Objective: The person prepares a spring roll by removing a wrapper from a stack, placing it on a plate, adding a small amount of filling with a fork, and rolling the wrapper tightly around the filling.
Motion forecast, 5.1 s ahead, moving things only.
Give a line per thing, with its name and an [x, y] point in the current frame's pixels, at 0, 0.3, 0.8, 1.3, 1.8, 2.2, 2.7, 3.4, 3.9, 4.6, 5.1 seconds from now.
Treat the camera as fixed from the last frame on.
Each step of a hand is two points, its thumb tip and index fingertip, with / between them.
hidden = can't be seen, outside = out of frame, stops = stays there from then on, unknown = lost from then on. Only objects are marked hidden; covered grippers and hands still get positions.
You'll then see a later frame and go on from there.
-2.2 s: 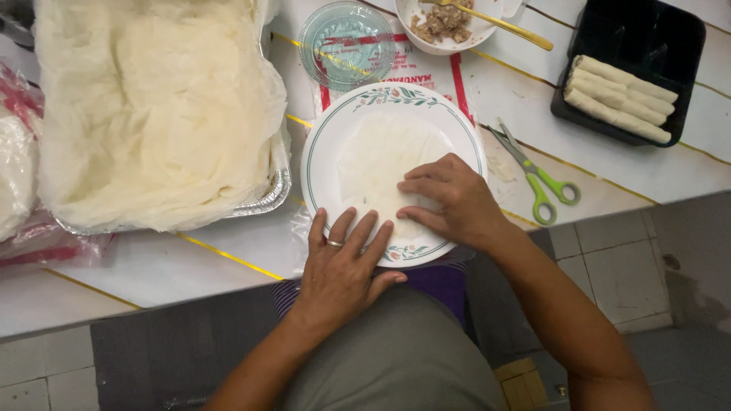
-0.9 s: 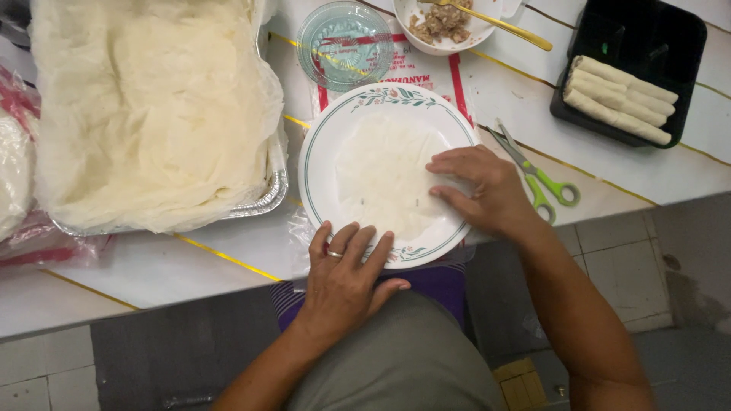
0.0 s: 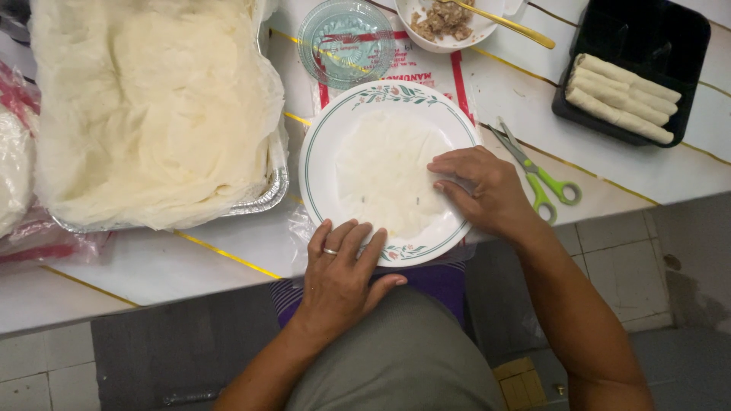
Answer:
gold fork: [492, 17] [492, 17] [492, 17] [492, 17] [492, 17] [492, 17] [492, 17] [492, 17] [492, 17] [491, 17] outside
left hand: [403, 278]/[384, 231] [403, 277]/[384, 231] [402, 278]/[384, 233] [403, 277]/[385, 233] [402, 276]/[385, 232] [402, 276]/[385, 232] [402, 279]/[386, 233] [397, 281]/[378, 248] [395, 276]/[377, 245] [399, 272]/[380, 239] [401, 264]/[383, 232]
right hand: [437, 180]/[429, 168] [439, 178]/[428, 168] [480, 149]/[478, 133] [467, 161]/[462, 145] [429, 184]/[424, 169] [432, 187]/[427, 170] [436, 185]/[429, 166] [463, 184]/[465, 166] [486, 166]/[487, 145] [508, 63]/[501, 27] [522, 34]/[508, 4]

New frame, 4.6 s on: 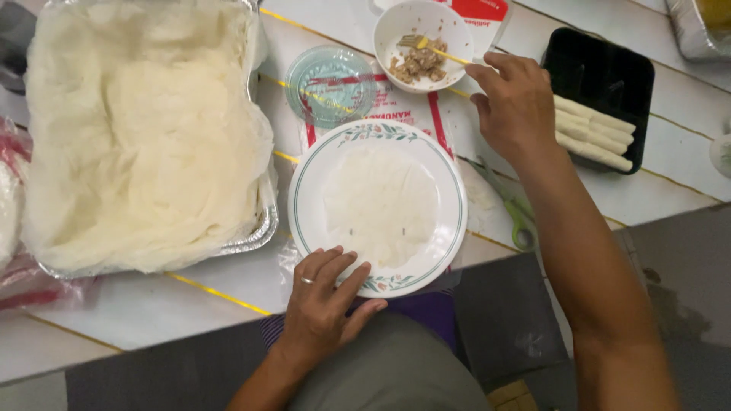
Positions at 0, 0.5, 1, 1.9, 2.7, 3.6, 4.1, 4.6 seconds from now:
gold fork: [460, 60] [458, 42] [464, 68] [457, 79] [453, 80] [444, 84] [447, 77] [446, 72]
left hand: [386, 300]/[366, 269] [388, 292]/[369, 262] [388, 289]/[370, 260] [388, 287]/[371, 259] stops
right hand: [478, 99]/[470, 68] [489, 74]/[475, 47] [502, 103]/[475, 67] [478, 86]/[465, 80] [461, 90]/[465, 86] [454, 91]/[469, 100] [462, 78]/[475, 85] [455, 82]/[459, 75]

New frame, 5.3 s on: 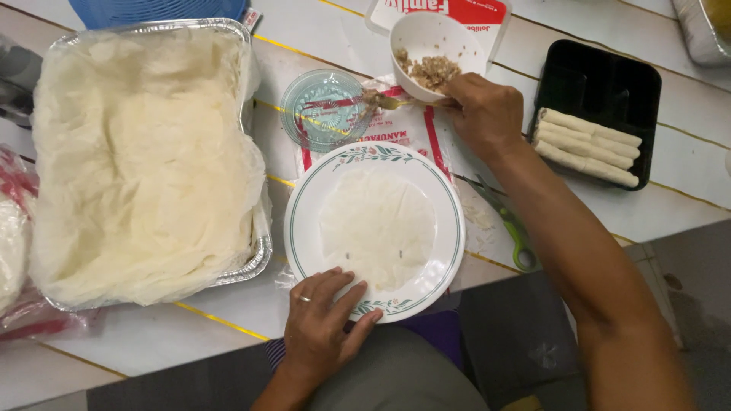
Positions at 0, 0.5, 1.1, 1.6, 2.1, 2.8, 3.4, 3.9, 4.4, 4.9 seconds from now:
gold fork: [429, 103] [438, 120] [434, 161] [435, 181] [416, 234] stops
white bowl of filling: [439, 58] [456, 57] [443, 102] stops
small portion of meat filling: [383, 102] [389, 122] [386, 167] [388, 184] [366, 246] stops
left hand: [380, 310]/[364, 289] [378, 308]/[364, 289] [378, 307]/[363, 288] [374, 306]/[358, 287] [371, 309]/[354, 291] [367, 310]/[351, 293] stops
right hand: [445, 98]/[450, 98] [458, 108]/[467, 108] [475, 144]/[469, 156] [452, 163]/[455, 157] [439, 229]/[430, 222] [378, 126]/[362, 93] [374, 112]/[364, 103] [360, 108]/[371, 116] [359, 121]/[358, 128] [374, 237]/[360, 240]

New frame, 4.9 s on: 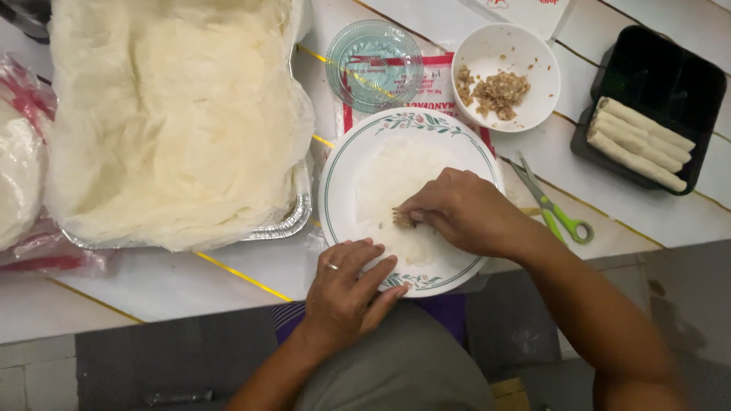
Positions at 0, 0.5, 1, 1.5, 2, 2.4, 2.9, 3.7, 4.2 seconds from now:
gold fork: [466, 213] [466, 213] [455, 216] [460, 225] [472, 238] [460, 243] [450, 174] [402, 163] [400, 163]
small portion of meat filling: [403, 220] [403, 220] [409, 231] [426, 253] [426, 253] [426, 253] [426, 253] [411, 236] [404, 229]
left hand: [405, 283]/[392, 264] [405, 290]/[394, 264] [394, 274]/[389, 248] [424, 225]/[440, 204] [468, 231]/[490, 220] [465, 253]/[488, 225] [437, 190]/[449, 180] [397, 182]/[406, 172] [421, 171]/[420, 162]
right hand: [419, 213]/[402, 214] [420, 225]/[413, 205] [474, 221]/[470, 213] [491, 235]/[481, 230] [503, 250]/[498, 245] [492, 252]/[488, 249] [481, 280]/[498, 280] [396, 239]/[396, 224] [402, 242]/[402, 217]

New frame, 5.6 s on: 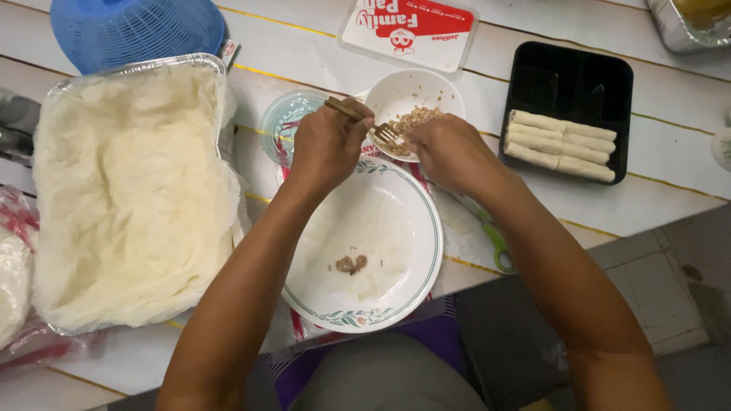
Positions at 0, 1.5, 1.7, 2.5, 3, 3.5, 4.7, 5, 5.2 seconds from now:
gold fork: [362, 120] [333, 101] [326, 103] [280, 116] [236, 143] [232, 158] [245, 175] [251, 182] [271, 177]
small portion of meat filling: [351, 264] [351, 264] [351, 264] [351, 264] [344, 265] [337, 268] stops
left hand: [366, 122]/[372, 118] [336, 99]/[342, 96] [333, 103]/[335, 101] [288, 114]/[290, 110] [240, 144]/[247, 142] [235, 161]/[241, 158] [248, 179]/[254, 173] [254, 187]/[258, 178] [274, 183]/[275, 175]
right hand: [418, 148]/[411, 153] [387, 142]/[384, 148] [376, 150]/[403, 164] [390, 158]/[381, 155] [341, 283]/[329, 267] [332, 274]/[328, 267] [329, 274]/[326, 264] [337, 279]/[337, 252] [342, 283]/[338, 261]

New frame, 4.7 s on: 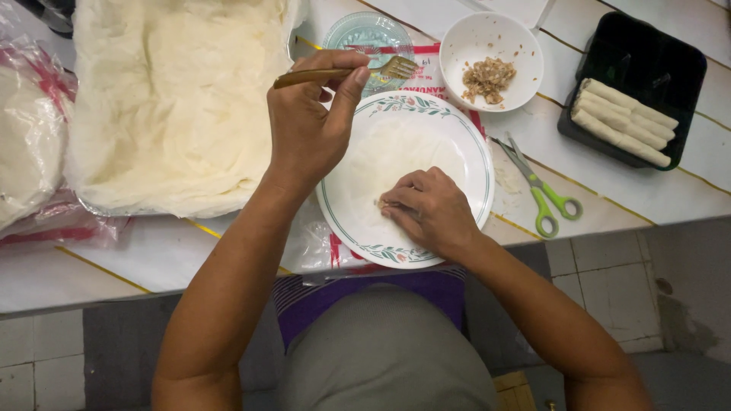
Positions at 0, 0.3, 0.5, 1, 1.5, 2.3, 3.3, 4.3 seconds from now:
gold fork: [345, 73] [351, 82] [374, 80] [430, 58] [438, 65] stops
small portion of meat filling: [385, 205] [393, 204] [394, 203] [405, 202] [400, 202] [385, 201] [377, 200] [394, 204]
left hand: [362, 71]/[368, 67] [369, 80]/[373, 72] [390, 81]/[394, 72] [440, 57]/[445, 53] [426, 59]/[410, 51] [369, 211]/[377, 189] [358, 204]/[364, 201] [374, 204]/[378, 200]
right hand: [383, 208]/[382, 198] [390, 214]/[396, 187] [397, 218]/[400, 195] [420, 220]/[428, 186] [405, 219]/[413, 181] [400, 205]/[397, 196] [385, 198]/[386, 192] [403, 216]/[404, 191]

